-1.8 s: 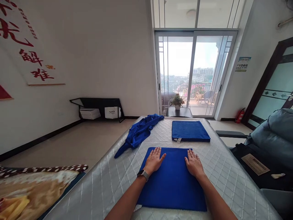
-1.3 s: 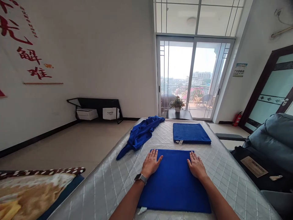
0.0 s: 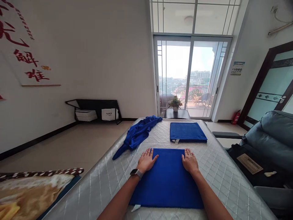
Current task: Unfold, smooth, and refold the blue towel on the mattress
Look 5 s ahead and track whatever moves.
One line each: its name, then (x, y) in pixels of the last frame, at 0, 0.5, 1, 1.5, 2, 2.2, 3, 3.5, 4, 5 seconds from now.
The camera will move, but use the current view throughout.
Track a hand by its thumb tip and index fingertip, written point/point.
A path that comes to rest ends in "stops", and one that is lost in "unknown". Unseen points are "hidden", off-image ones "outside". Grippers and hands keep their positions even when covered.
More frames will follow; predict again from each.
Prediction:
left hand: (157, 155)/(152, 149) (190, 158)/(189, 151) (159, 154)/(155, 148) (155, 154)/(150, 149) (155, 154)/(150, 149) (155, 154)/(150, 149) (165, 154)/(159, 148) (177, 167)/(173, 158) (153, 165)/(148, 156) (153, 164)/(148, 156)
right hand: (183, 155)/(186, 149) (185, 159)/(185, 151) (183, 156)/(186, 149) (183, 156)/(186, 149) (184, 157)/(187, 151) (183, 163)/(186, 155) stops

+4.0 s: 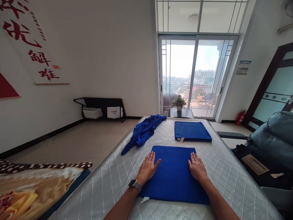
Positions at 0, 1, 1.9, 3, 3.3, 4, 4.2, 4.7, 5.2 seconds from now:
left hand: (159, 161)/(155, 153) (159, 161)/(154, 153) (186, 180)/(183, 166) (158, 183)/(154, 169) (176, 191)/(173, 173) (158, 201)/(156, 180) (151, 201)/(148, 181) (152, 200)/(148, 181) (169, 188)/(166, 171)

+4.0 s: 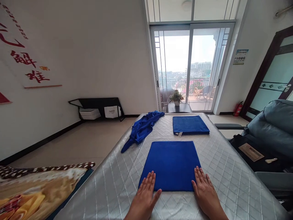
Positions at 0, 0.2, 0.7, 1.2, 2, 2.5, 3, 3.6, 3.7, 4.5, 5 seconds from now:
left hand: (159, 192)/(156, 174) (152, 192)/(149, 175) (153, 192)/(148, 175) (169, 179)/(165, 164) (164, 161)/(160, 152) (159, 160)/(155, 152) (159, 160)/(155, 152) (184, 168)/(182, 155) (192, 164)/(190, 153) (160, 151)/(155, 145) (160, 151)/(155, 145)
right hand: (192, 182)/(195, 170) (193, 182)/(194, 170) (192, 172)/(193, 163) (189, 162)/(191, 154) unknown

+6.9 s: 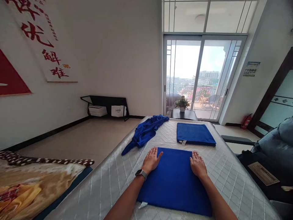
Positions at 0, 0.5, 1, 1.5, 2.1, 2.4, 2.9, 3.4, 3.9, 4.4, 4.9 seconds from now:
left hand: (161, 154)/(157, 148) (161, 154)/(157, 148) (157, 155)/(157, 148) (157, 155)/(157, 149) (190, 175)/(191, 164) (193, 172)/(192, 163) (164, 167)/(162, 157) (164, 166)/(160, 156) (163, 166)/(159, 156) (169, 170)/(166, 158) (183, 196)/(182, 177)
right hand: (191, 159)/(193, 152) (191, 159)/(193, 152) (192, 162)/(193, 154) (191, 171)/(194, 162) (192, 171)/(194, 162) (193, 172)/(193, 163) (191, 171)/(194, 162) (191, 171)/(194, 162) (193, 179)/(196, 168) unknown

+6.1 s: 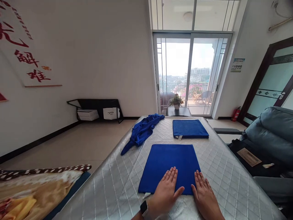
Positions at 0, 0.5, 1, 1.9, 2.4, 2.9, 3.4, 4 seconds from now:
left hand: (180, 189)/(178, 171) (175, 186)/(174, 169) (157, 187)/(153, 171) (195, 168)/(191, 158) (162, 161)/(157, 153) (160, 160)/(154, 153) (160, 161)/(154, 153) (192, 154)/(188, 147)
right hand: (192, 187)/(194, 174) (193, 187)/(194, 174) (193, 184)/(195, 172) (191, 165)/(189, 156) (189, 162)/(191, 154) (188, 156)/(190, 150) (186, 152)/(188, 146) (188, 153)/(188, 146)

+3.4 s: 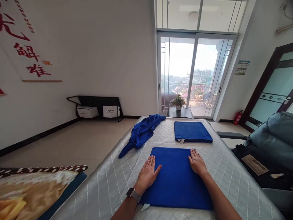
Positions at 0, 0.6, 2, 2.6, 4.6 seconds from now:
left hand: (161, 167)/(154, 157) (196, 161)/(191, 152) unknown

